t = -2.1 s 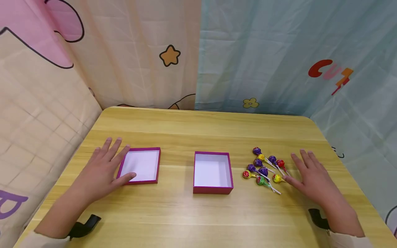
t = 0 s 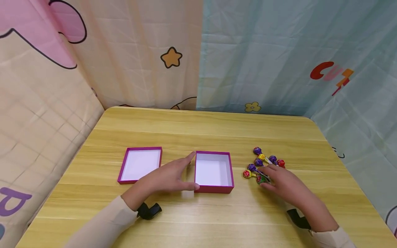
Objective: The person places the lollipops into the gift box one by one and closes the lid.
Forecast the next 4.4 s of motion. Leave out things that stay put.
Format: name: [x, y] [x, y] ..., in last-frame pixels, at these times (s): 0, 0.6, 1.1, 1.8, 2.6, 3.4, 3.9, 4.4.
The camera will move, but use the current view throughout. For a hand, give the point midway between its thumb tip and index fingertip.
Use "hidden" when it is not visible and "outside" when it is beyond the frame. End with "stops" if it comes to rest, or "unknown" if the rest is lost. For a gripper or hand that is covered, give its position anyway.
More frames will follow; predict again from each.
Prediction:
green lollipop: [262, 180] [262, 179] [261, 180] [258, 183] [251, 175] [240, 168] [227, 167] [213, 171]
right hand: [258, 179] [258, 182] [258, 184] [255, 185] [250, 178] [239, 172] [225, 172] [210, 175]

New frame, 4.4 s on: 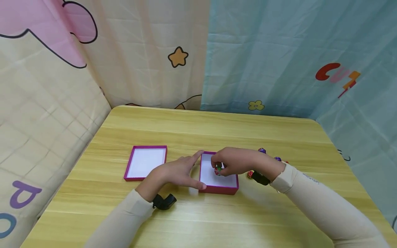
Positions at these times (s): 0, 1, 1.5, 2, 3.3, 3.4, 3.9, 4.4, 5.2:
green lollipop: [218, 170] [207, 177] [205, 180] [205, 183] stops
right hand: [215, 174] [207, 179] [205, 181] [205, 180] [209, 176] [211, 173] [229, 159] [247, 164] [251, 175]

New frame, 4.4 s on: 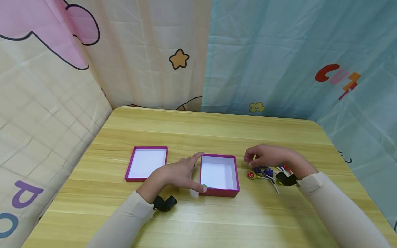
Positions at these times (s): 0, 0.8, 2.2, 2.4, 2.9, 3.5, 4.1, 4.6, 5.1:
yellow and red lollipop: [252, 176] [252, 176] [247, 178] [247, 174] [241, 167] [220, 168] [209, 173] [209, 178] [208, 181]
right hand: [248, 165] [252, 176] [248, 180] [248, 176] [242, 169] [221, 170] [210, 175] [209, 179] [208, 181]

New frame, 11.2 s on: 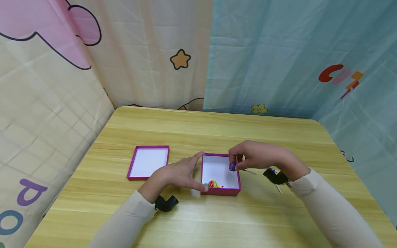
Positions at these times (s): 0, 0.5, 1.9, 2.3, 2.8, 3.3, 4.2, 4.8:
purple lollipop: [233, 166] [218, 171] [206, 178] stops
right hand: [233, 170] [218, 173] [205, 179] [206, 180] [211, 170] [231, 154] [259, 161] [267, 168]

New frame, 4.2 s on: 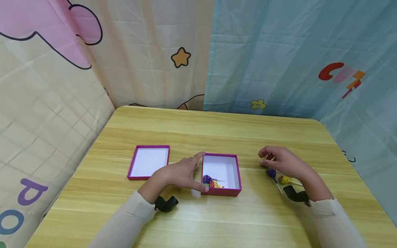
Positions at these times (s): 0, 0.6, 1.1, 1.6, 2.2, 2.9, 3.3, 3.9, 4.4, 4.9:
purple lollipop: [271, 173] [271, 173] [271, 173] [271, 172] [270, 172] [266, 168] [257, 164] [244, 163] [234, 164] [222, 165]
right hand: [259, 161] [268, 168] [271, 172] [270, 175] [270, 174] [265, 170] [257, 166] [244, 164] [232, 165] [220, 166]

